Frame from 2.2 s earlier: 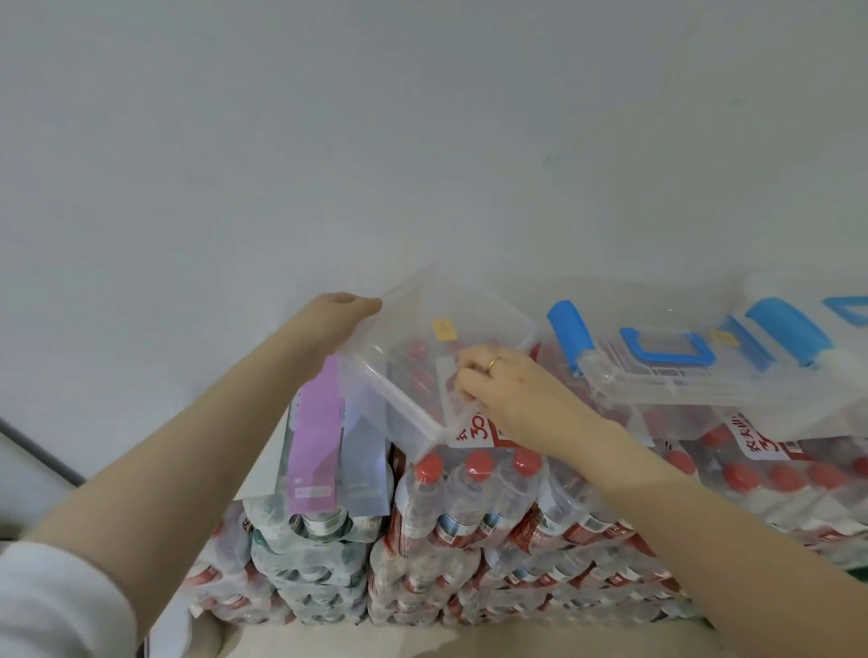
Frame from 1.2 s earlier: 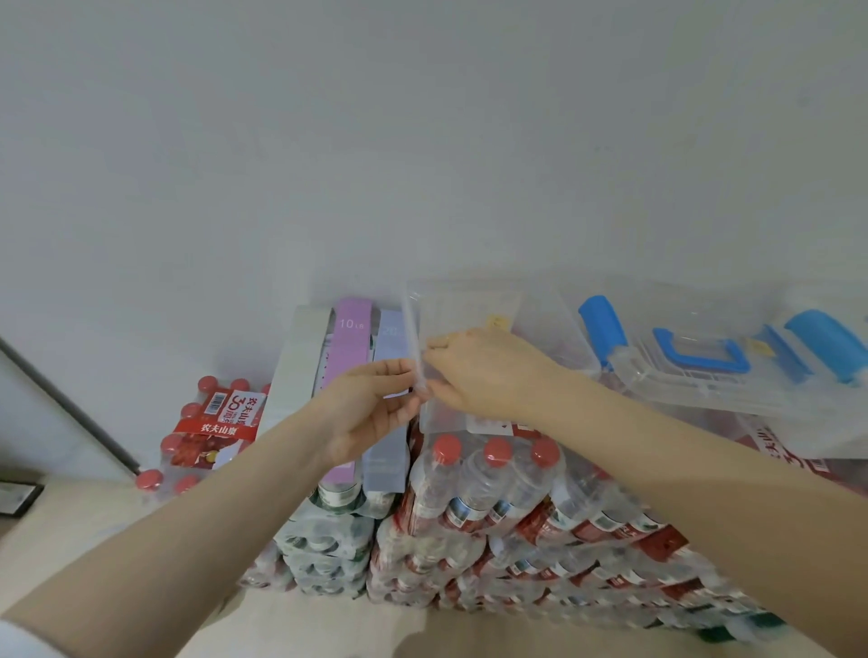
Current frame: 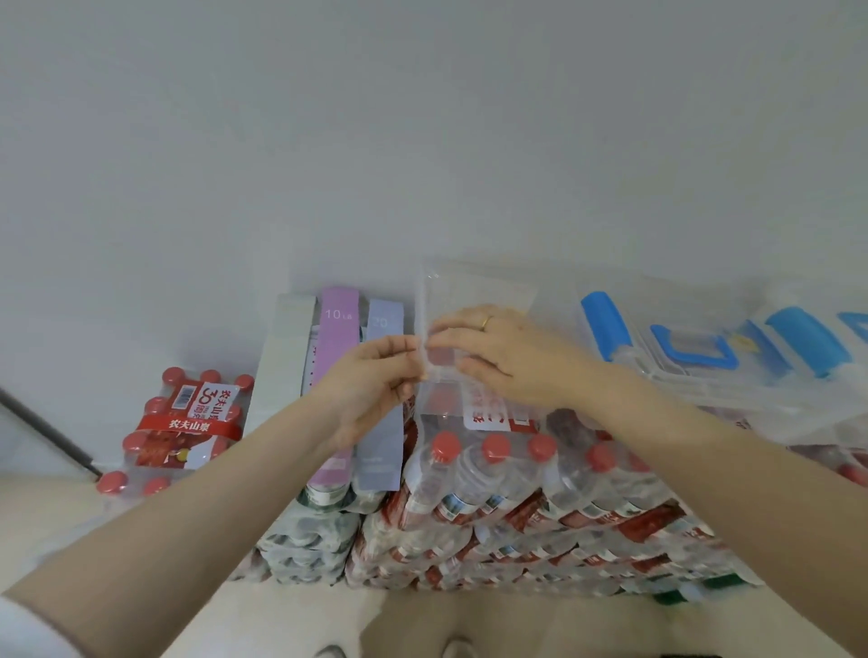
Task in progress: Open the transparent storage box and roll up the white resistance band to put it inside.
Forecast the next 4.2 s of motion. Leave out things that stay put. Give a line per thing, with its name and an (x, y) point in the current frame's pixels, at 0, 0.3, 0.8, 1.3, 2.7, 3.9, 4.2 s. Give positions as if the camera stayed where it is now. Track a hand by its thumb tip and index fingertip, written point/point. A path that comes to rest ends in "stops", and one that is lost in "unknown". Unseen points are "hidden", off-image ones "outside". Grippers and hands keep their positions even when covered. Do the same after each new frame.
clear lid with yellow sticker: (505, 323) (512, 318) (503, 320) (499, 319) (526, 271) (507, 281) (507, 281)
left hand: (426, 362)/(435, 348) (430, 356)/(444, 342) (431, 360)/(436, 337) (430, 368)/(434, 355) (431, 353)/(431, 304) (369, 300)/(376, 290) (254, 305)/(260, 293)
right hand: (450, 352)/(425, 337) (418, 334)/(413, 344) (411, 328)/(414, 339) (397, 342)/(419, 348) (591, 269)/(577, 243) (466, 228)/(458, 240) (288, 222)/(267, 234)

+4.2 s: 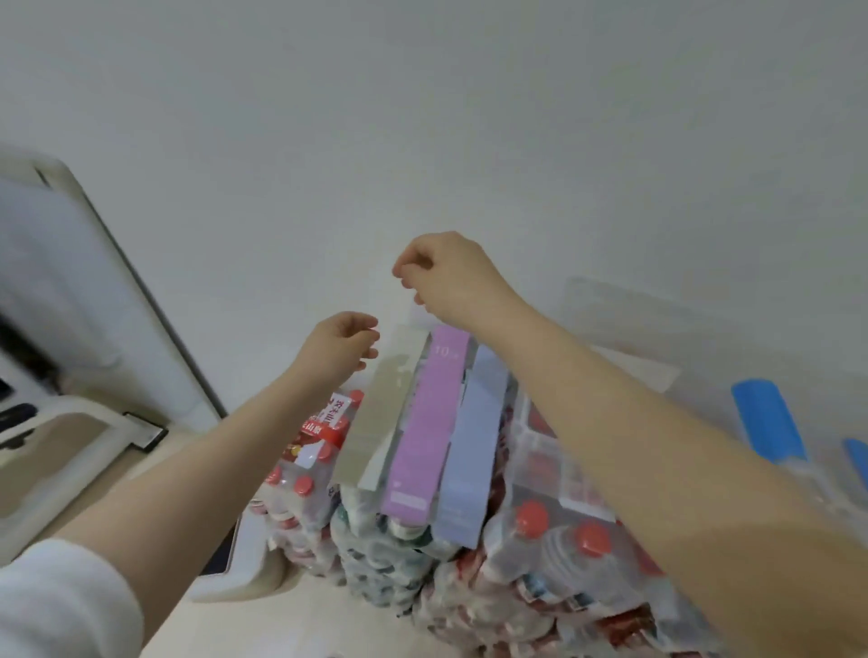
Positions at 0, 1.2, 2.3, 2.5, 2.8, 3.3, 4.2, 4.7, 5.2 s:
white resistance band: (380, 407) (380, 381) outside outside outside outside outside outside outside
left hand: (372, 334)/(379, 323) (353, 410)/(385, 369) outside outside outside outside outside outside outside
right hand: (411, 265)/(392, 274) (439, 280)/(412, 272) outside outside outside outside outside outside outside

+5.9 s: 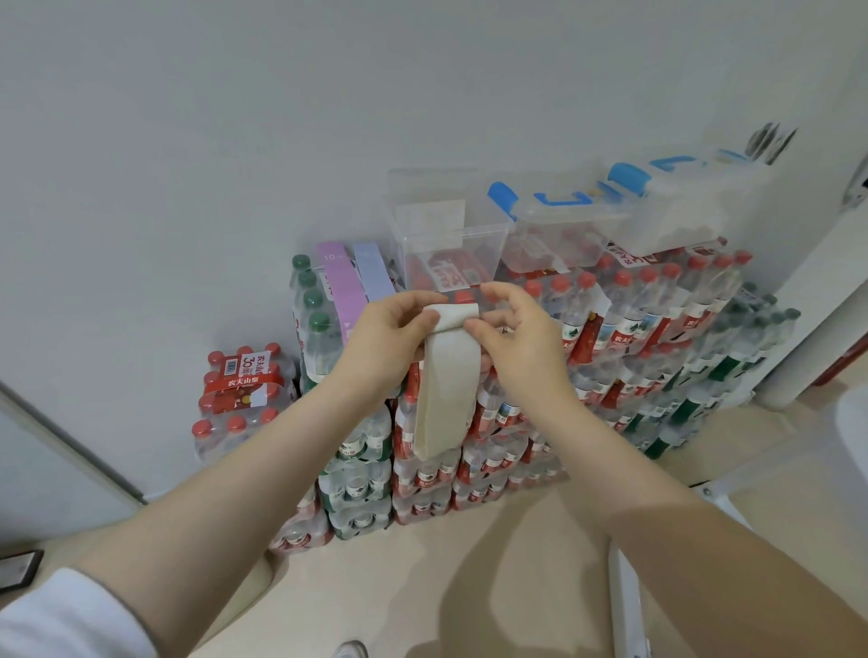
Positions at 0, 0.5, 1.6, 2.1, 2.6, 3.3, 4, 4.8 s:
white resistance band: (449, 373) (457, 383) (455, 372) (467, 370) (459, 374) (461, 384) (462, 380) (464, 359)
left hand: (433, 311)/(450, 301) (441, 308)/(446, 299) (445, 324)/(455, 330) (446, 336)/(455, 330) (448, 334)/(454, 343) (451, 336)/(456, 344) (453, 350)/(455, 353) (454, 359)/(457, 351)
right hand: (469, 315)/(471, 290) (473, 316)/(467, 302) (473, 332)/(469, 304) (471, 321)/(471, 323) (474, 335)/(485, 318) (472, 352)/(472, 332) (464, 373)/(466, 347) (469, 383)/(471, 350)

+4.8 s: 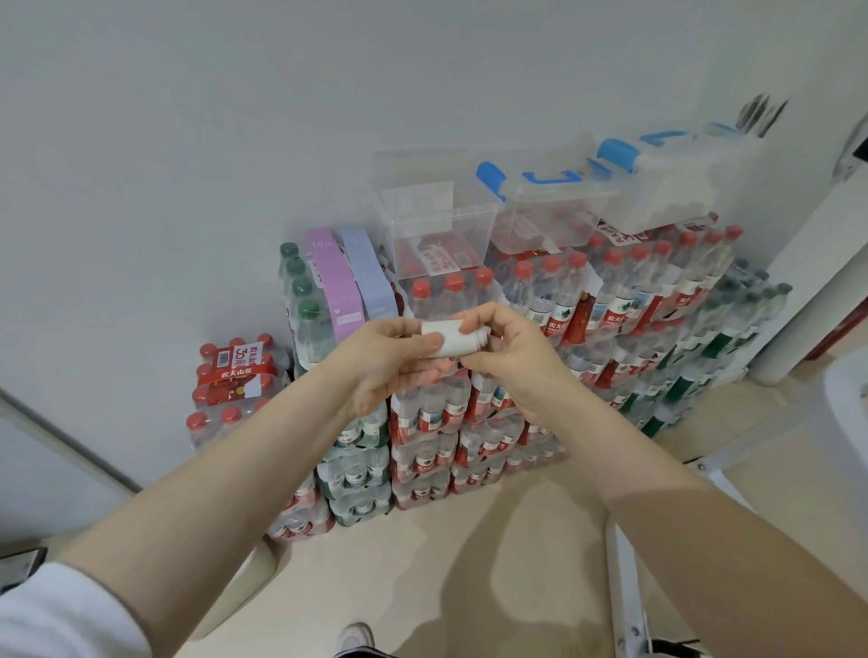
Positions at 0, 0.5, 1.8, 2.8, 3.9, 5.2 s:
white resistance band: (453, 339) (432, 305) (402, 222) stops
left hand: (442, 339)/(446, 331) (429, 305)/(428, 280) (383, 186)/(379, 179) (381, 192)/(379, 197) (397, 199)/(373, 188) (405, 222)/(408, 219)
right hand: (458, 363)/(459, 329) (431, 322)/(422, 285) (397, 218)/(392, 211) (424, 153)/(409, 142) (458, 211)/(464, 199) (493, 213)/(467, 213)

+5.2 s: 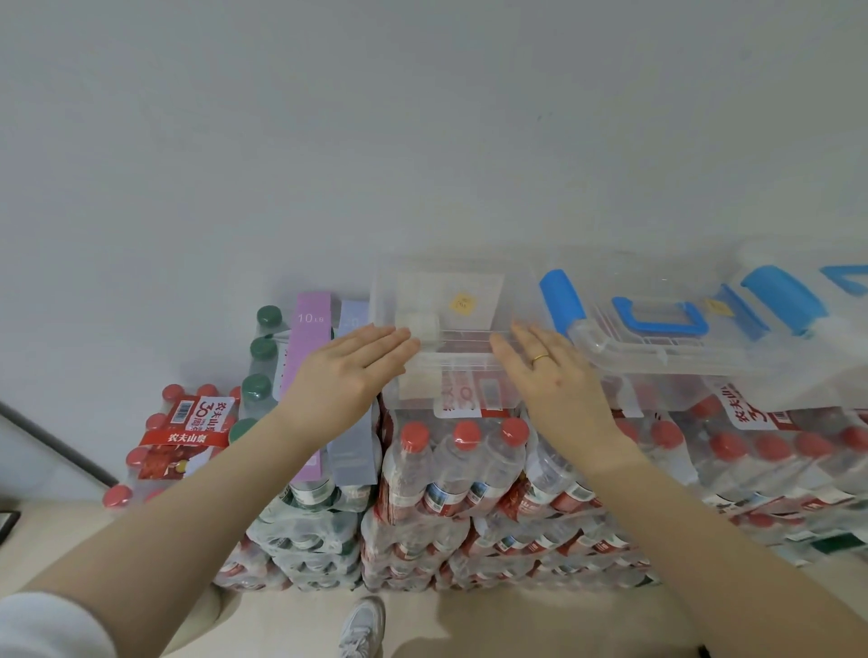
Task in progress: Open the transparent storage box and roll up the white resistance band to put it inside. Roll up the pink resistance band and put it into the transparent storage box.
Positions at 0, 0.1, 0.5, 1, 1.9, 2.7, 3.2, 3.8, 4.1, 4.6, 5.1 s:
clear lid with blue handle: (658, 312) (658, 312) (658, 312) (658, 312) (658, 312) (669, 314) (655, 310) (660, 309) (672, 305) (667, 274) (667, 259)
clear storage box with blue latches: (651, 350) (651, 350) (651, 350) (651, 350) (651, 350) (651, 355) (636, 351) (641, 354) (644, 354) (633, 344) (648, 352)
left hand: (401, 357)/(411, 345) (403, 360)/(410, 346) (439, 327)/(413, 237) (426, 330)/(421, 247) (599, 288)/(609, 279) (642, 358)/(575, 329) (581, 348)/(584, 303) (632, 369)/(561, 327) (638, 360)/(602, 325) (627, 368)/(568, 311) (667, 391)/(624, 382)
right hand: (545, 368)/(507, 345) (547, 367)/(512, 343) (443, 299)/(471, 248) (449, 290)/(469, 249) (688, 311)/(672, 298) (735, 373)/(728, 305) (746, 399)/(755, 353) (685, 377)/(690, 353) (698, 354)/(690, 336) (708, 293)/(699, 270) (691, 216)/(669, 195)

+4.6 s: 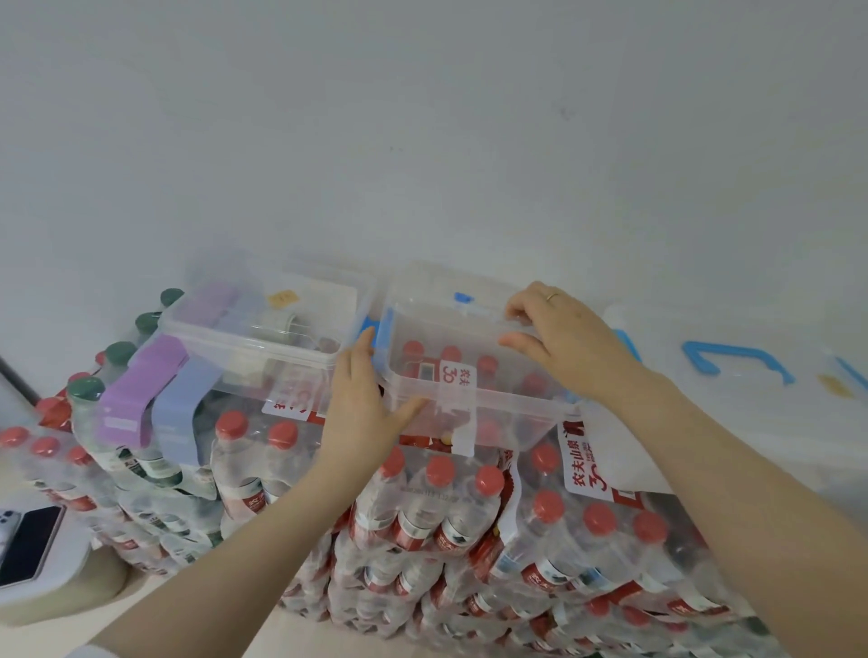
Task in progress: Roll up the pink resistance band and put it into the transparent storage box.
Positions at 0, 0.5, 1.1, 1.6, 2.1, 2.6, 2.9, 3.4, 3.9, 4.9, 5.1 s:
clear storage box with blue latches: (475, 380) (479, 388) (482, 385) (484, 388) (480, 399) (458, 396) stops
pink resistance band: (149, 370) (149, 370) (149, 370) (149, 370) (149, 370) (149, 370) (149, 370) (149, 370) (181, 366) outside outside
left hand: (424, 394)/(376, 327) (419, 415)/(413, 406) (424, 389)/(419, 383) (430, 385)/(423, 380) (415, 408)/(415, 396) (287, 379)/(303, 339) outside outside (67, 306)/(95, 307) (44, 270)/(33, 300) outside/(9, 291)
right hand: (500, 331)/(508, 310) (501, 256)/(494, 236) (528, 272)/(502, 250) (534, 283)/(510, 246) (511, 267)/(497, 252) (319, 272)/(306, 277) (77, 402)/(101, 409) (66, 403)/(83, 420) (189, 336)/(199, 342) outside outside

